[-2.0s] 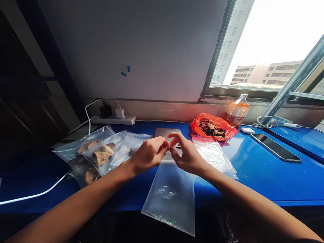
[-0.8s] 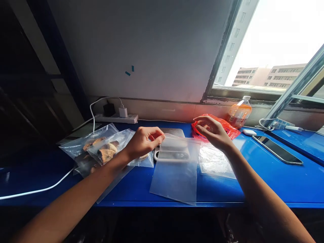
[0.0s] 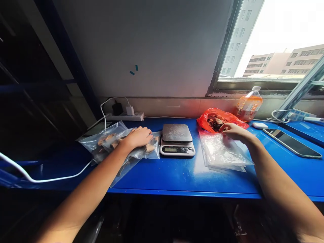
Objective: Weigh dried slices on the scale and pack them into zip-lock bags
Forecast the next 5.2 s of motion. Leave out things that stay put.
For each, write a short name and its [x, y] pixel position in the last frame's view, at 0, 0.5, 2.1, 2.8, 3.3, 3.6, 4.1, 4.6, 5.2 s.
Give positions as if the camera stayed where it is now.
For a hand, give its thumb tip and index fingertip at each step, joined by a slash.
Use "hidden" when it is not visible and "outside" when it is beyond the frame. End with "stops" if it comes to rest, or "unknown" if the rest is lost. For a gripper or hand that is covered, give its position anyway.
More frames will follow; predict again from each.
clear zip-lock bag: [224, 149] [220, 160] stops
clear zip-lock bag: [150, 147] [150, 147] [138, 151] [153, 175] [155, 173] [168, 176] [155, 180] [160, 148] [170, 135]
left hand: [151, 135]/[151, 136] [146, 134]/[150, 131] [144, 128]/[147, 130] [171, 141]/[170, 143] [174, 144]/[173, 146] [174, 147]/[174, 151] [166, 136]/[166, 136] [152, 116]/[152, 118] [155, 117]/[155, 118]
right hand: [224, 134]/[220, 133] [208, 129]/[209, 125] [201, 137]/[201, 132] [175, 144]/[176, 141] [176, 149]/[175, 141] [185, 143]/[181, 137] [169, 142]/[181, 147] [187, 120]/[188, 122] [185, 121]/[184, 122]

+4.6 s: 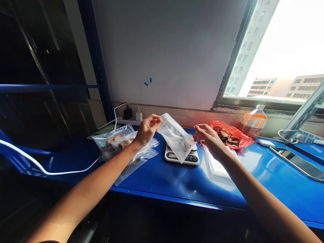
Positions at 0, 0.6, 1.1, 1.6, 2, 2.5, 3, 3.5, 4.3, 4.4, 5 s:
clear zip-lock bag: [177, 137] [182, 129] [247, 110] [242, 130] [233, 125] [229, 118] [228, 121] [196, 127] [193, 128] [192, 127] [185, 168]
left hand: [163, 120]/[161, 122] [166, 121]/[165, 122] [171, 129]/[172, 129] [170, 132]/[172, 133] [169, 132]/[171, 134] [168, 134]/[172, 136] [177, 142]/[179, 141] [179, 134]/[177, 131] [173, 127]/[170, 129] [171, 125]/[169, 127] [178, 137]/[175, 139]
right hand: [195, 126]/[195, 129] [193, 127]/[191, 128] [254, 114]/[262, 113] [251, 131]/[254, 125] [239, 114]/[239, 118] [236, 107]/[237, 105] [252, 114]/[248, 116] [213, 120]/[215, 123] [217, 123]/[220, 119] [216, 126]/[219, 120] [202, 133]/[204, 124]

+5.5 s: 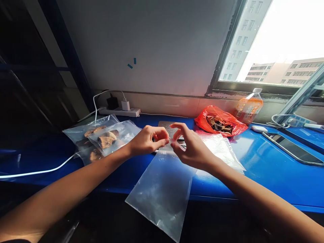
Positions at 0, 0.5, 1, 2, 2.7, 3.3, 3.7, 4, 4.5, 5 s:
clear zip-lock bag: [165, 189] [169, 190] [176, 174] [170, 143] [214, 145] [217, 152] [214, 155] stops
clear zip-lock bag: [111, 138] [111, 138] [111, 138] [111, 138] [111, 138] [119, 146] [126, 144] [130, 148] [133, 146] [133, 146]
left hand: [170, 142]/[167, 145] [172, 144]/[171, 146] [167, 136]/[166, 140] [153, 117]/[152, 121] [147, 127]/[145, 122] [144, 128]/[142, 128] [128, 130]/[124, 130] [136, 124]/[138, 122] [143, 130]/[146, 131] [149, 131]/[151, 129]
right hand: [174, 144]/[170, 129] [175, 144]/[171, 133] [181, 140]/[178, 129] [202, 122]/[204, 116] [215, 117]/[215, 119] [209, 121]/[209, 121] [187, 127]/[186, 126] [180, 129]/[179, 128] [176, 130]/[175, 131] [170, 134]/[168, 133]

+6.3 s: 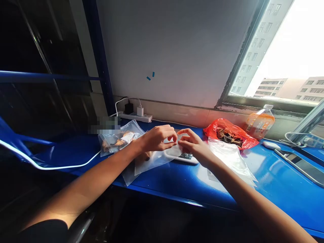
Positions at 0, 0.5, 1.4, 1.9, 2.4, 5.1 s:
clear zip-lock bag: [154, 157] [161, 163] [160, 165] [191, 162] [161, 114] [239, 120]
left hand: [175, 144]/[173, 143] [176, 150]/[176, 151] [171, 148]/[173, 145] [172, 137]/[171, 137] [145, 100]/[144, 103] unknown
right hand: [178, 142]/[178, 136] [183, 144]/[184, 140] [175, 147]/[184, 152] [197, 128]/[200, 134] [183, 133]/[186, 145] [237, 113]/[240, 114]

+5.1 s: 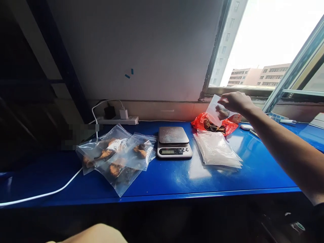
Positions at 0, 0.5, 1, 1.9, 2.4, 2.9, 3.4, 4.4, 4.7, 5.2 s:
clear zip-lock bag: [221, 109] [222, 103] [180, 106] [188, 175] [185, 179] [178, 158] [187, 151] [218, 148] stops
clear zip-lock bag: [140, 152] [140, 152] [140, 152] [140, 152] [140, 152] [140, 152] [140, 152] [140, 152] [140, 154] [166, 169]
right hand: [218, 103]/[220, 104] [224, 91]/[228, 90] [202, 99]/[196, 103] [173, 142]/[167, 138] [173, 143]/[167, 138] [198, 121]/[195, 121] [193, 118]/[192, 118] [190, 124]/[187, 123] [177, 135]/[175, 135] [173, 141]/[170, 136]

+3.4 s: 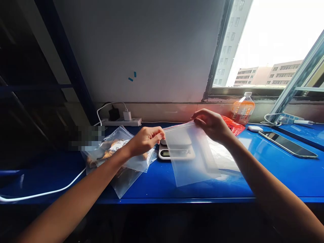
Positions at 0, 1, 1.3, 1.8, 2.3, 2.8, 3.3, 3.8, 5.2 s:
clear zip-lock bag: [190, 153] [223, 149] stops
clear zip-lock bag: [142, 160] [142, 160] [140, 155] [154, 172] [160, 180] [159, 192] hidden [120, 112] [234, 105]
left hand: [163, 135]/[163, 141] [153, 139]/[152, 138] [151, 139]/[151, 141] [170, 142]/[170, 145] [169, 143]/[170, 145] [169, 151]/[165, 154] [153, 123]/[151, 129] [112, 97]/[120, 101] [150, 147]/[150, 148]
right hand: [195, 118]/[195, 118] [192, 124]/[190, 124] [180, 136]/[177, 136] [175, 143]/[172, 137] [173, 144]/[175, 146] [169, 148]/[179, 152] [187, 122]/[185, 127] [171, 169]/[157, 143] [230, 100]/[231, 100]

